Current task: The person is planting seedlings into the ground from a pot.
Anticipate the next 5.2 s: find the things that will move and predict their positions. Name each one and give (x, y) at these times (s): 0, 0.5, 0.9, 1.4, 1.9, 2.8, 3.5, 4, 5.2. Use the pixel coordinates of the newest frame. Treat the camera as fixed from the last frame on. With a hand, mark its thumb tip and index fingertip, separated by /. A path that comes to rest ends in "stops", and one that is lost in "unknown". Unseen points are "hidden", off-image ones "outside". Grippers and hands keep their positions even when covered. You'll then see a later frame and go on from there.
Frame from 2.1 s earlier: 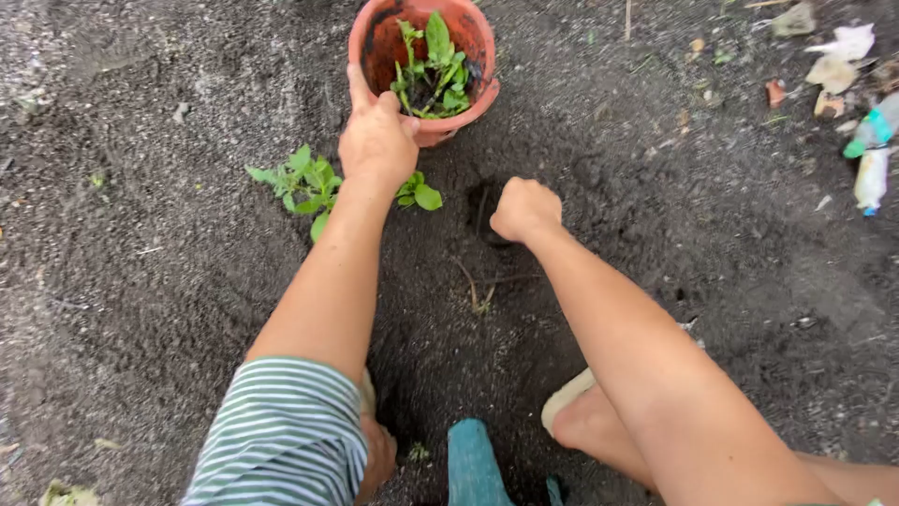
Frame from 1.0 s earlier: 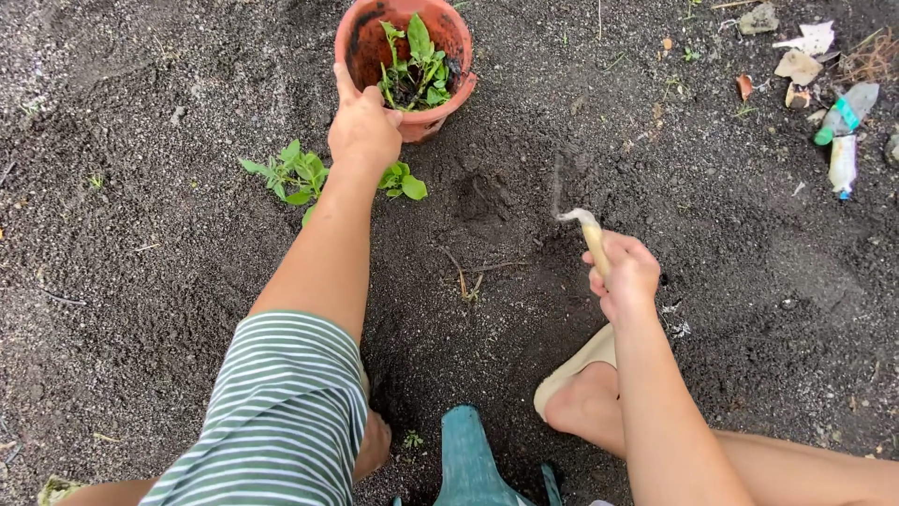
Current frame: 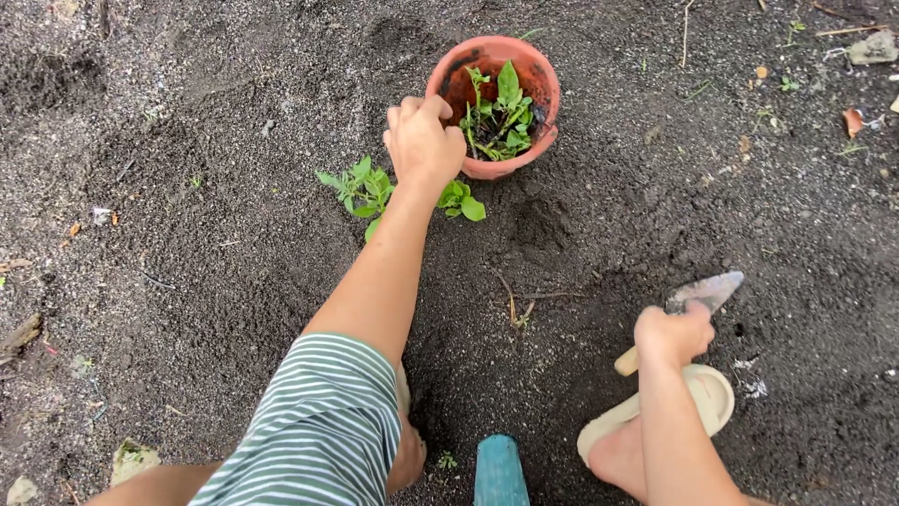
wooden-handled trowel: (688, 302) (652, 324) (652, 324) (652, 324) (652, 324) (652, 324) (652, 324) (652, 324) (588, 247)
broad-leafed seedling: (508, 96) (492, 100) (474, 102) (480, 64) (457, 39) (504, 77) (611, 169) (543, 224) (521, 225)
left hand: (448, 135)/(447, 117) (453, 128)/(457, 114) (449, 129)/(455, 114) (443, 120)/(452, 104) (490, 75)/(475, 33) (524, 29)/(528, 34) (617, 146)/(617, 129) (528, 203)/(537, 203) (504, 214)/(505, 212)
right hand: (663, 307)/(686, 307) (509, 103)/(509, 85) (503, 122)/(507, 111) (526, 66)/(515, 57) (501, 22)/(509, 18) unknown

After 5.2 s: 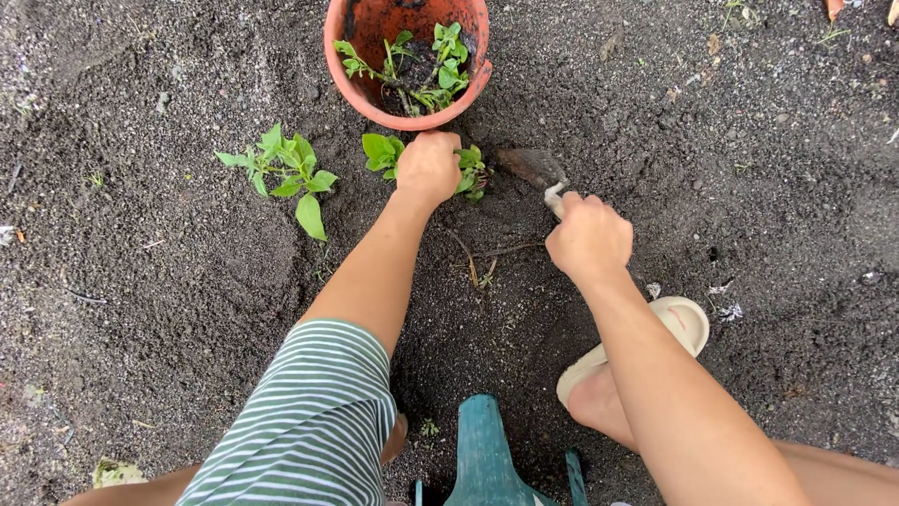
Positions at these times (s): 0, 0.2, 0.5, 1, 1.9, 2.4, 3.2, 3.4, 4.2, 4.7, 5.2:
wooden-handled trowel: (548, 184) (536, 188) (570, 168) (625, 183) (528, 140) (591, 193) (501, 183) (532, 177) (486, 236) (546, 221) (552, 207)
left hand: (455, 160)/(456, 158) (458, 167)/(459, 163) (459, 165)/(465, 161) (455, 171)/(463, 166) (450, 169)/(461, 165) (454, 190)/(457, 161) (457, 194)/(462, 184) (464, 185)/(463, 176) (469, 160)/(476, 157) (470, 166)/(471, 150) (451, 159)/(456, 137)
right hand: (564, 222)/(569, 209) (555, 228)/(555, 210) (585, 220)/(590, 201) (588, 218)/(616, 198) (548, 193)/(548, 166) (563, 241)/(588, 227) (520, 237)/(524, 212) (542, 229)/(550, 208) (529, 278)/(521, 256) (581, 266)/(577, 243) (583, 257)/(579, 233)

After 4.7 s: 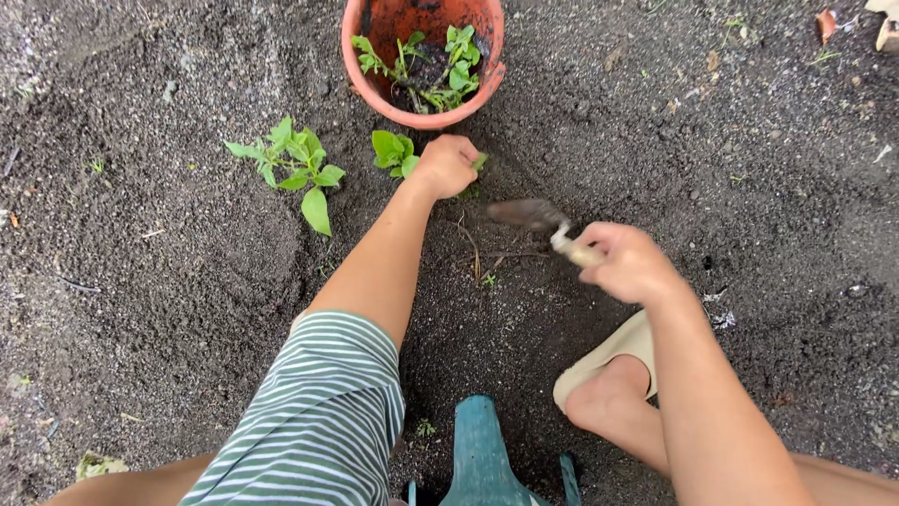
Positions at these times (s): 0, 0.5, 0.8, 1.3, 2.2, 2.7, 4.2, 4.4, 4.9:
wooden-handled trowel: (548, 229) (554, 216) (656, 213) (558, 202) (513, 219) (489, 216) (508, 223) (611, 211) (577, 223)
broad-leafed seedling: (478, 166) (467, 162) (467, 166) (468, 177) (453, 169) (453, 168) (458, 174) stops
left hand: (473, 172)/(474, 156) (454, 164)/(460, 142) (457, 178)/(472, 149) (465, 190)/(476, 170) (440, 171)/(444, 151) (440, 182)/(450, 173) (460, 241)/(460, 215) (464, 250)/(460, 227) (469, 262)/(472, 251)
right hand: (582, 276)/(578, 253) (584, 267)/(580, 243) (621, 252)/(634, 244) (518, 254)/(537, 242) (494, 268)/(502, 266) (490, 260)/(497, 258) (533, 269)/(532, 264) (592, 261)/(604, 252) (561, 274)/(570, 260)

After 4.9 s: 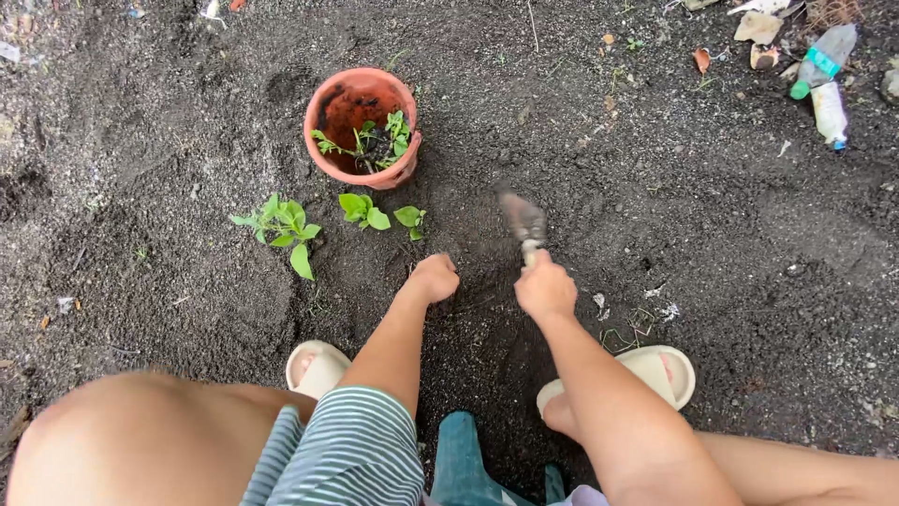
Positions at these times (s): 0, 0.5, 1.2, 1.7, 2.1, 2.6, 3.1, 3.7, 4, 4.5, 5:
orange plastic pot: (361, 126) (361, 126) (361, 126) (361, 126) (361, 126) (361, 126) (367, 90) stops
wooden-handled trowel: (528, 232) (539, 221) (494, 217) (533, 222) (536, 224) (531, 226) (527, 227) (524, 209) (519, 206) (510, 210) (512, 225)
left hand: (450, 282)/(454, 274) (471, 269)/(471, 261) (456, 260)/(458, 253) (463, 257)/(467, 250) (470, 256)/(473, 249) (411, 189)/(397, 195) (379, 148)/(320, 125) (389, 153)/(324, 130) stops
right hand: (523, 275)/(531, 264) (561, 211)/(576, 215) (507, 206)/(514, 206) (562, 251)/(556, 249) (559, 215)/(576, 230) (510, 214)/(517, 212) (537, 240)/(539, 246) (557, 202)/(560, 209) (523, 186)/(531, 194) (512, 214)/(527, 212) (509, 224)/(522, 232)

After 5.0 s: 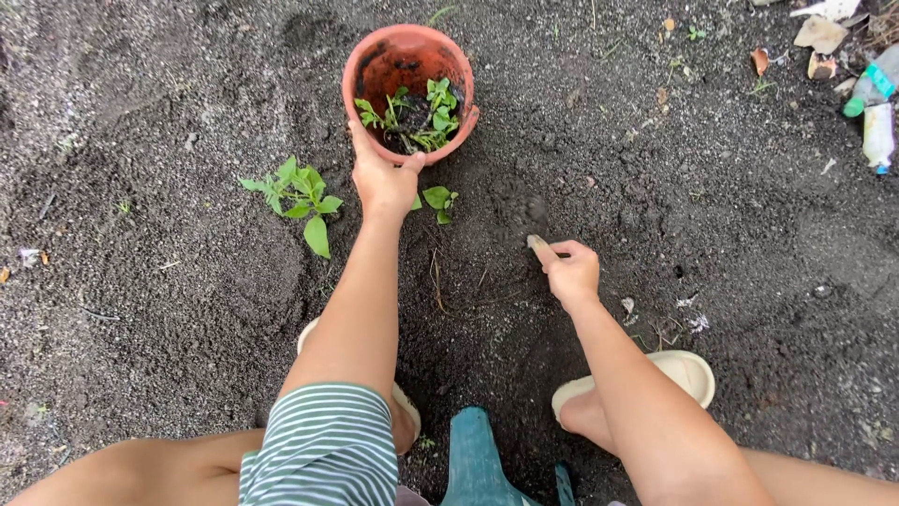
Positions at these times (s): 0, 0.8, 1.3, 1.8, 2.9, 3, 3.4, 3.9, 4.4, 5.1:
wooden-handled trowel: (535, 243) (551, 235) (525, 226) (516, 234) (545, 197) (537, 198) (529, 201) (533, 220) (547, 246) (632, 198)
right hand: (533, 242)/(545, 251) (577, 219)/(589, 227) (521, 220)/(536, 222) (511, 242)/(525, 243) (540, 228)/(542, 226) (532, 227)/(534, 224) (534, 226)/(536, 223) (531, 237)/(537, 237) (554, 254)/(553, 253) (631, 227)/(633, 235)

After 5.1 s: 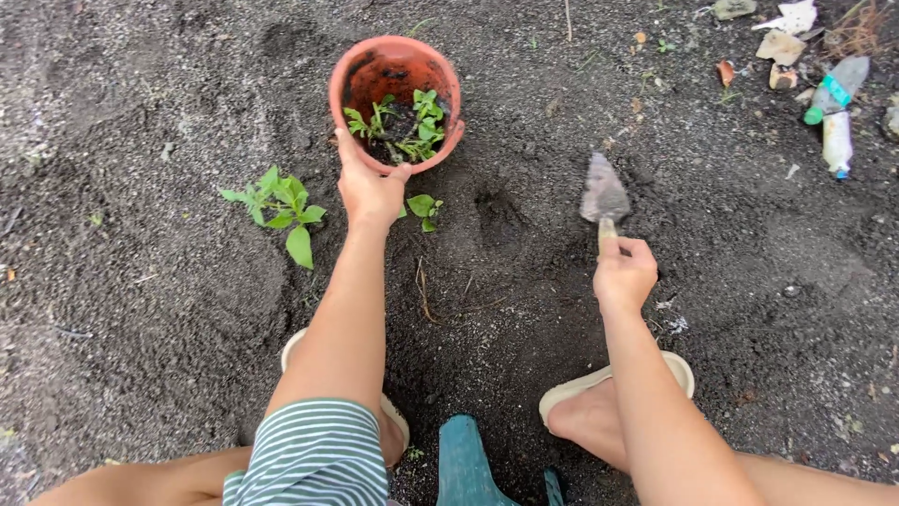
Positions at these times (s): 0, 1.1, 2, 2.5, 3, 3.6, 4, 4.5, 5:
wooden-handled trowel: (605, 208) (592, 228) stops
bunch of small-leafed seedlings: (426, 121) (433, 128) (405, 142) (535, 150) (477, 308) (459, 319) stops
thin-stemmed seedling sprigs: hidden hidden hidden (513, 92) (479, 271) (482, 250) (440, 208) (487, 213) (446, 187)
left hand: (405, 168)/(333, 129) (395, 194)/(358, 121) (394, 187)/(354, 113) (384, 162)/(352, 127) (406, 198)/(395, 196) (460, 267)/(455, 248) (444, 232)/(444, 231) (475, 234)/(477, 224) (453, 212)/(449, 214)
right hand: (605, 237)/(606, 245) (406, 166)/(420, 162) (426, 148)/(436, 147) (543, 130)/(537, 127) (481, 294)/(487, 289) (498, 267)/(493, 260) (507, 247)/(499, 238) (493, 232)/(484, 230) (470, 269)/(472, 262)

